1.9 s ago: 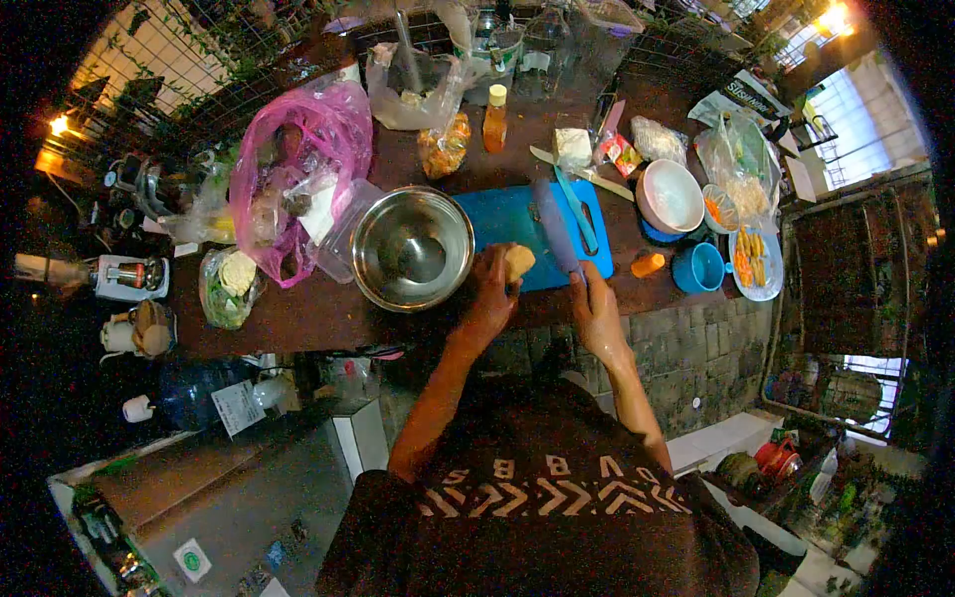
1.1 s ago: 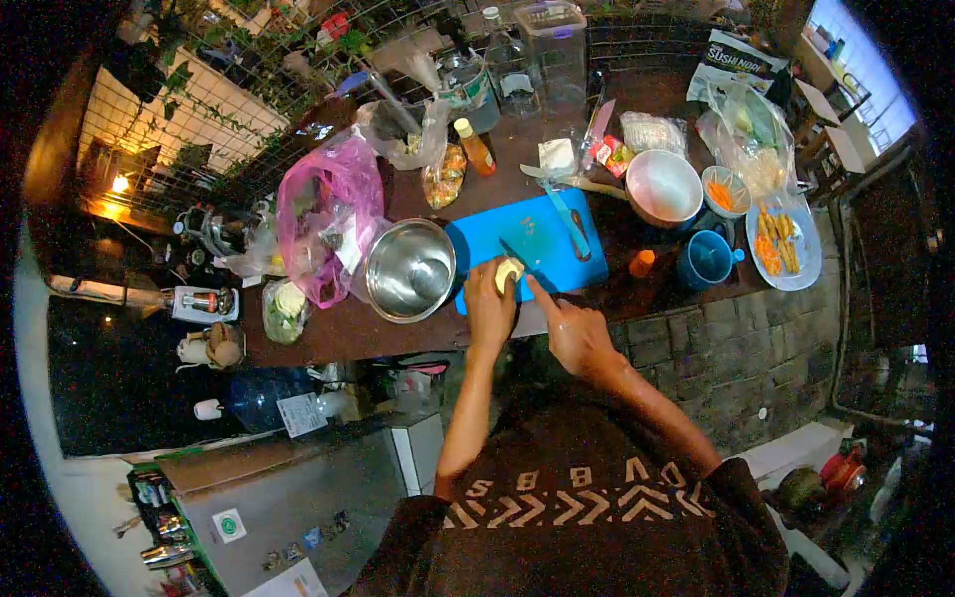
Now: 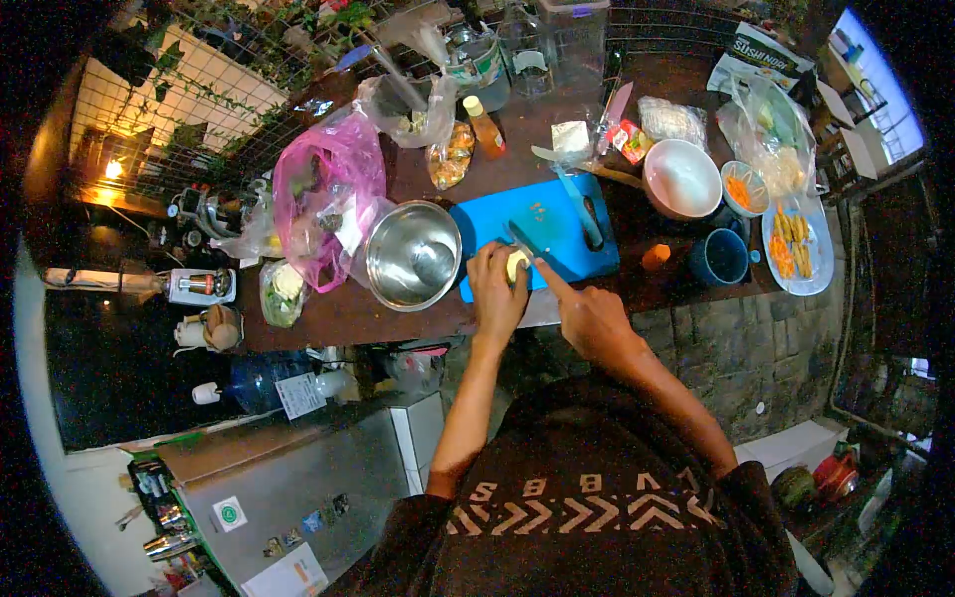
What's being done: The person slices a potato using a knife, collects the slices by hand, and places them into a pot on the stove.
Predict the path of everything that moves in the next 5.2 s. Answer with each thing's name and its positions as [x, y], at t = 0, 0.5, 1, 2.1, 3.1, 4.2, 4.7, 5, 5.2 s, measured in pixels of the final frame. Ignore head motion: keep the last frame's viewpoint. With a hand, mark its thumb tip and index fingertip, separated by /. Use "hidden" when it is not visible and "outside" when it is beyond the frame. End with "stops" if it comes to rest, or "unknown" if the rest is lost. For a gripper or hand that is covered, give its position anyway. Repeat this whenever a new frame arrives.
purple knife: [530, 248] [518, 243] [512, 237] [521, 240] [540, 261] [613, 105] [624, 114] [627, 107] [634, 130]
right hand: [570, 305]/[546, 262] [566, 303]/[538, 255] [559, 298]/[531, 249] [565, 294]/[540, 254] [586, 312]/[563, 271] [607, 137]/[617, 138] [610, 129]/[631, 137] [605, 125]/[627, 133] [595, 121]/[622, 130]

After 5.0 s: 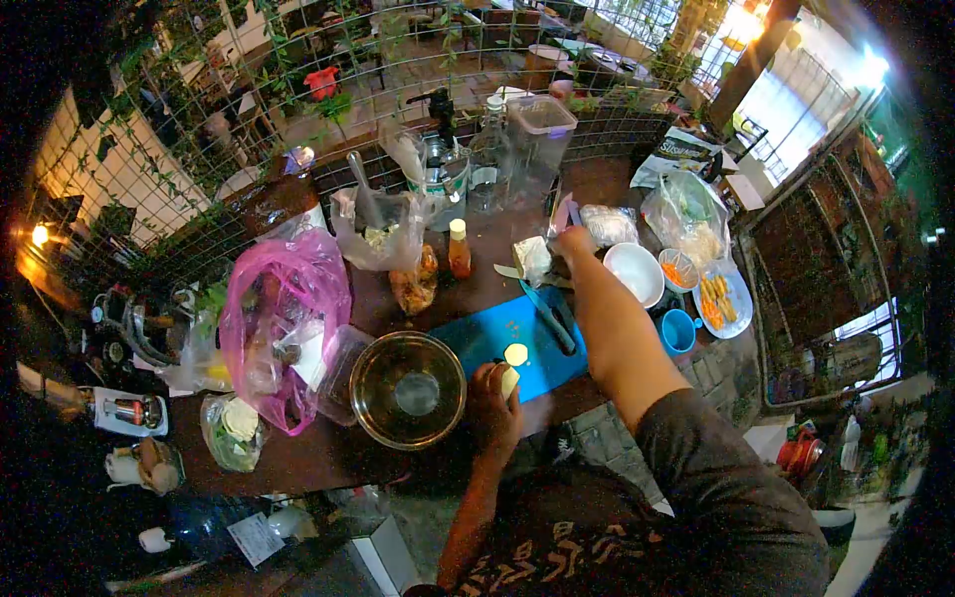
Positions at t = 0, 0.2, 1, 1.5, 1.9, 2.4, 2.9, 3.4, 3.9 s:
purple knife: [575, 218] [580, 239] stops
pink knife: [560, 218] [560, 218] [567, 300] [537, 375] [541, 375] [538, 383] [534, 377] stops
right hand: [553, 236]/[570, 240] [543, 233]/[564, 237] [597, 329]/[598, 322] [559, 405]/[562, 404] [562, 417]/[561, 406] [558, 415]/[560, 409] [553, 404]/[560, 402] [549, 398]/[551, 396] [546, 398]/[548, 394]

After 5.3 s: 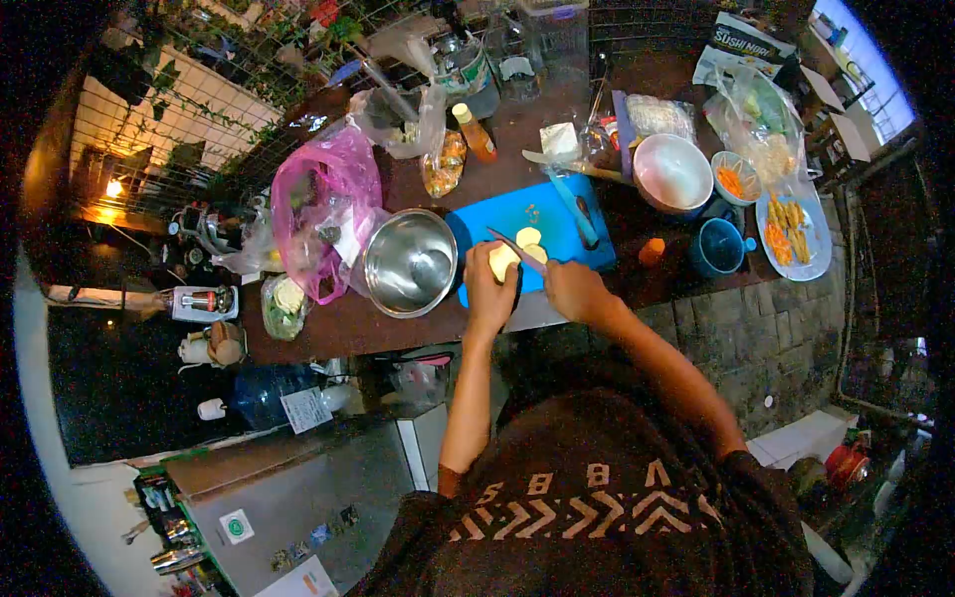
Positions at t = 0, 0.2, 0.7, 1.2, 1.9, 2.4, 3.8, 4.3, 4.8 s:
pink knife: [522, 254] [526, 256] [546, 256] [527, 256] [523, 256] [523, 256] [509, 254] stops
left hand: [512, 264]/[499, 245] [517, 269]/[503, 244] [527, 253]/[526, 231] [509, 261]/[492, 249] [509, 261]/[494, 250] [509, 260]/[495, 250] [495, 275]/[485, 246] [483, 288]/[479, 248] [493, 278]/[482, 250]
right hand: [548, 278]/[556, 277] [548, 278]/[558, 278] [561, 269]/[567, 271] [558, 284]/[568, 283] [551, 291]/[558, 289] [554, 295]/[557, 289] [536, 276]/[540, 273] stops

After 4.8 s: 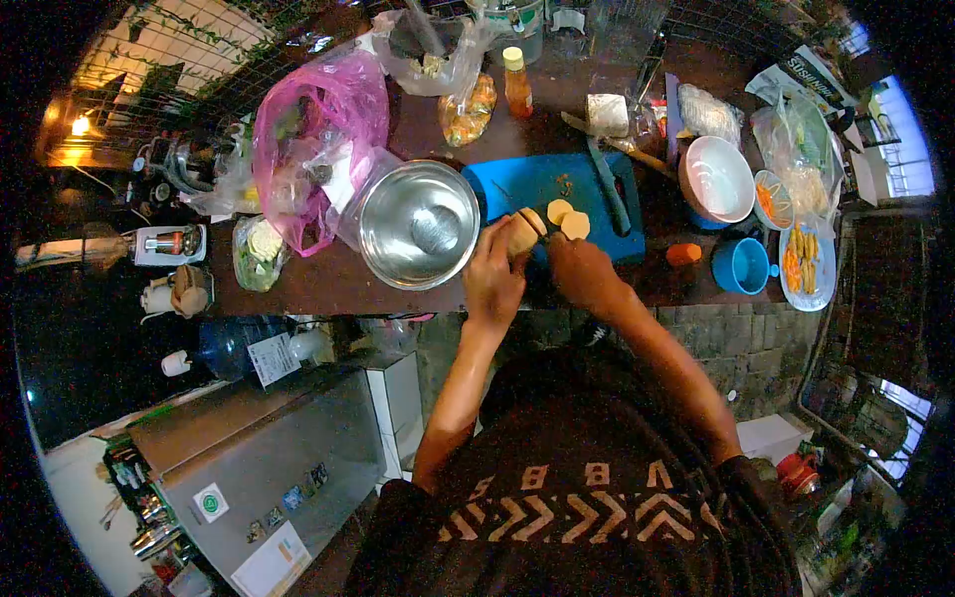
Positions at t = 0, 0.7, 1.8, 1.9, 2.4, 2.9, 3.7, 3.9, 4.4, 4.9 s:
right hand: [557, 256]/[561, 251] [561, 246]/[570, 255] [563, 268]/[572, 263] [561, 269]/[573, 266] [559, 276]/[569, 275] [562, 272]/[570, 268] [562, 269]/[567, 264] [562, 267]/[564, 260] [555, 260]/[557, 253] [564, 269]/[568, 262]

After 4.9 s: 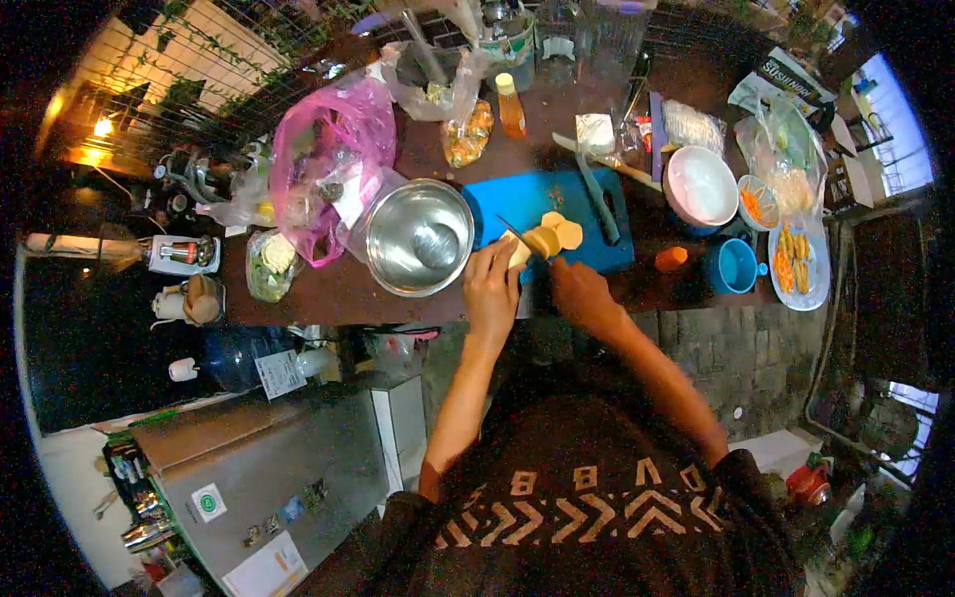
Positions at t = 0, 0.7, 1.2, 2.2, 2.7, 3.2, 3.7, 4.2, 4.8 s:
right hand: [557, 278]/[561, 271] [554, 272]/[566, 278] [555, 282]/[561, 275] [546, 275]/[554, 274] [547, 273]/[550, 273] [539, 275]/[551, 273] [535, 266]/[538, 264] [550, 281]/[555, 277] [559, 289]/[564, 286]

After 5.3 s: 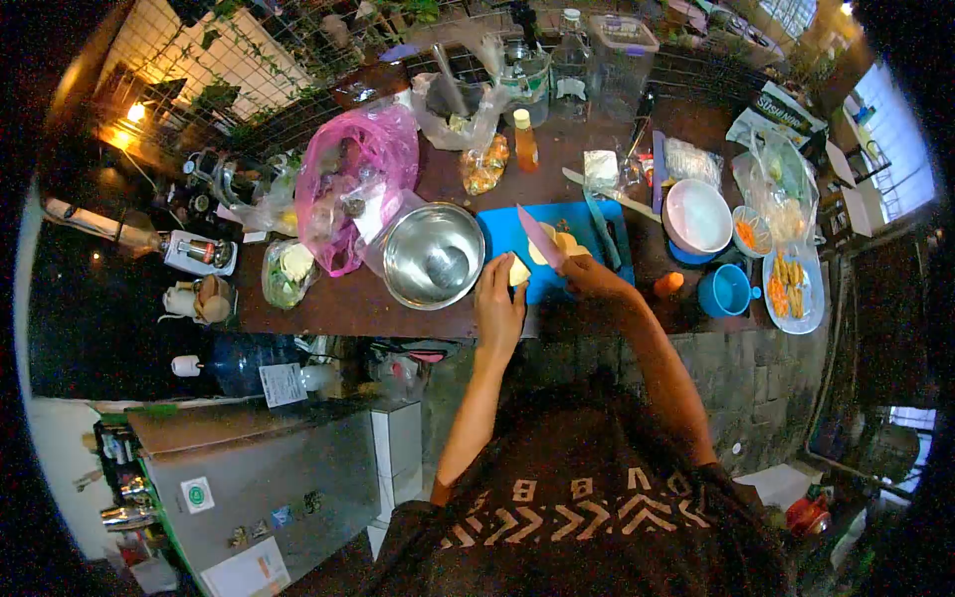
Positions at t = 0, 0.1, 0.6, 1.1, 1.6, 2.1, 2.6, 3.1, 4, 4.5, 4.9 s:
pink knife: [543, 242] [548, 243] [528, 261] [531, 271] [531, 268] [527, 269] [527, 265] [518, 257] [527, 266] [538, 239] [542, 248]
left hand: [523, 282]/[510, 255] [522, 281]/[509, 257] [522, 279]/[508, 261] [521, 282]/[511, 263] [522, 280]/[514, 263] [509, 283]/[508, 264] [509, 283]/[514, 261] [510, 280]/[507, 255] [511, 275]/[503, 253] [515, 274]/[493, 246] [519, 275]/[503, 250]
right hand: [552, 254]/[553, 275] [564, 258]/[563, 284] [552, 292]/[564, 296] [547, 304]/[555, 304] [549, 302]/[558, 304] [551, 303]/[555, 298] [552, 298]/[556, 294] [550, 290]/[552, 287] [551, 295]/[552, 288] [552, 256]/[552, 280] [548, 276]/[547, 294]

